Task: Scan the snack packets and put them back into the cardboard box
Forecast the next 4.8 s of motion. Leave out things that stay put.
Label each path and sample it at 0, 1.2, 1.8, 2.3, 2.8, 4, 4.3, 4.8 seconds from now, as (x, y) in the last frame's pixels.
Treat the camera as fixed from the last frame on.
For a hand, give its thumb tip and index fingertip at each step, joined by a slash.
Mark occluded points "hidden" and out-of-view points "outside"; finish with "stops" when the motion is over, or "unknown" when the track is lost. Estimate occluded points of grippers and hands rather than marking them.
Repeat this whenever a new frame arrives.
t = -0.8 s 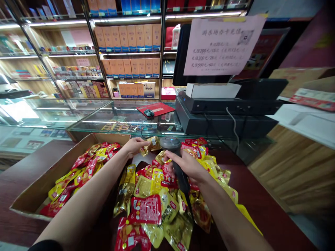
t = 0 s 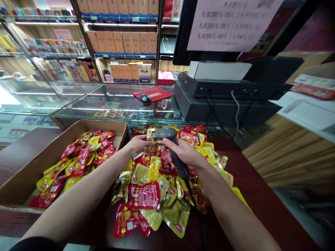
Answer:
gold foil snack packet: (152, 137) (150, 136) hidden hidden (83, 137) stops
left hand: (158, 143)/(155, 139) (157, 143)/(153, 140) (82, 123)/(81, 116) (131, 153)/(130, 153) (135, 159)/(133, 145) (156, 140)/(152, 134) stops
right hand: (163, 140)/(164, 150) (161, 142)/(161, 152) (157, 153)/(162, 153) (158, 153)/(163, 153) (160, 150)/(164, 150) (161, 140)/(164, 151) stops

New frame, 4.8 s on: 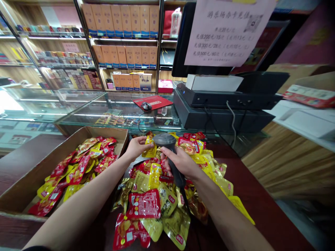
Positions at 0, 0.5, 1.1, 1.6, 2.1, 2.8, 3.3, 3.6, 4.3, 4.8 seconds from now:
black handheld barcode scanner: (169, 153) (170, 153) (173, 160) (205, 179) (182, 181) (168, 188) (166, 186) (167, 185) (162, 163) (180, 171)
yellow snack packet: (150, 148) (134, 135) (119, 141) (103, 146) stops
red snack packet: hidden hidden hidden (168, 166) (157, 151) (161, 149) (161, 149) (162, 148) (88, 136) (102, 158)
left hand: (155, 146)/(152, 140) (139, 132)/(135, 128) (125, 152)/(124, 146) (170, 166)/(164, 155) (165, 150)/(160, 150) (163, 144)/(161, 146) (163, 143)/(162, 145) (163, 144)/(161, 146) (89, 126)/(92, 125) (152, 142)/(149, 141)
right hand: (162, 148)/(163, 157) (162, 149)/(161, 156) (164, 156)/(164, 162) (195, 173)/(194, 177) (173, 176)/(174, 179) (157, 181)/(160, 189) (156, 179)/(159, 186) (157, 179)/(159, 184) (151, 159)/(154, 165) (169, 163)/(170, 169)

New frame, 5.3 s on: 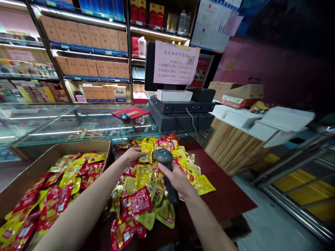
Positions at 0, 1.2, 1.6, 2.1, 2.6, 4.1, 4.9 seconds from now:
black handheld barcode scanner: (166, 168) (152, 176) (152, 176) (155, 174) (140, 174) (164, 170) (158, 170)
yellow snack packet: hidden (145, 147) (145, 147) (135, 139) hidden (54, 174) (54, 174)
right hand: (158, 164)/(159, 169) (144, 173)/(146, 177) (144, 173)/(147, 178) (146, 170)/(148, 174) (129, 171)/(134, 176) (155, 166)/(157, 172) (149, 167)/(151, 171)

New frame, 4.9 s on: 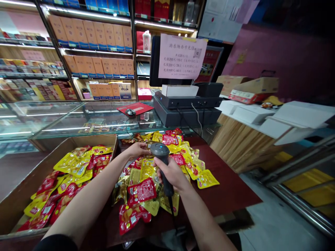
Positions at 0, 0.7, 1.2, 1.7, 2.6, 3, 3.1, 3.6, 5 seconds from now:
black handheld barcode scanner: (163, 162) (164, 161) (167, 160) (154, 160) (191, 160) (182, 161) (180, 162) (171, 165) (168, 166)
gold foil snack packet: (149, 148) (149, 147) (142, 137) (120, 152) (60, 192) stops
left hand: (154, 154)/(150, 152) (153, 154)/(151, 152) (141, 141)/(142, 139) unknown
right hand: (154, 158)/(156, 162) (155, 157)/(157, 163) (158, 156)/(159, 163) (146, 157)/(147, 163) (183, 154)/(183, 161) (175, 156)/(175, 163) (173, 156)/(173, 163) (164, 160)/(165, 165) (160, 161)/(161, 166)

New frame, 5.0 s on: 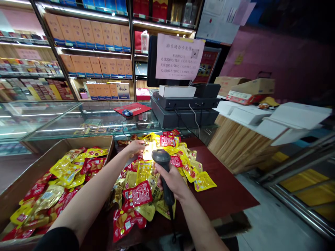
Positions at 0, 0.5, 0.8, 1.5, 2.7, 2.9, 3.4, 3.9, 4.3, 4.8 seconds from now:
black handheld barcode scanner: (164, 169) (165, 169) (157, 165) (153, 167) (173, 167) (165, 170) (158, 173) (156, 174) (156, 172) (158, 171)
gold foil snack packet: (149, 149) (149, 145) (125, 140) hidden (69, 157) stops
yellow snack packet: hidden hidden hidden hidden (153, 151) (147, 150) (143, 147) (144, 147) (144, 148) (134, 140)
left hand: (152, 149)/(149, 146) (152, 146)/(148, 144) (128, 138)/(125, 136) (108, 141)/(105, 139) (152, 160)/(147, 154) (146, 157)/(143, 154) (147, 151)/(142, 150) (147, 151)/(144, 150) (147, 151)/(145, 151) (137, 143)/(134, 142)
right hand: (156, 164)/(157, 169) (156, 164)/(158, 169) (148, 162)/(150, 167) (142, 163)/(145, 169) (165, 162)/(166, 168) (158, 165)/(159, 170) (149, 169)/(152, 174) (147, 170)/(150, 175) (148, 169)/(150, 174) (149, 168)/(151, 172)

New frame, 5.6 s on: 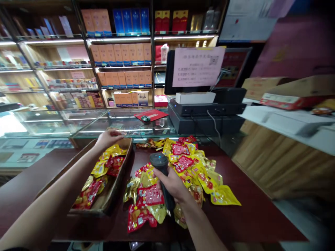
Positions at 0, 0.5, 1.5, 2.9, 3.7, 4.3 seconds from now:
black handheld barcode scanner: (162, 173) (202, 178) (185, 179) (166, 176) (145, 170) (185, 170)
red snack packet: (180, 149) (180, 149) (169, 147) (158, 151) (138, 154) (118, 157)
left hand: (126, 138)/(122, 137) (185, 164)/(179, 156) (172, 157)/(166, 155) (163, 156)/(160, 156) unknown
right hand: (154, 168)/(156, 175) (193, 171)/(193, 177) (176, 173)/(177, 178) (158, 169)/(160, 177) (136, 167)/(140, 173) (177, 164)/(178, 170)

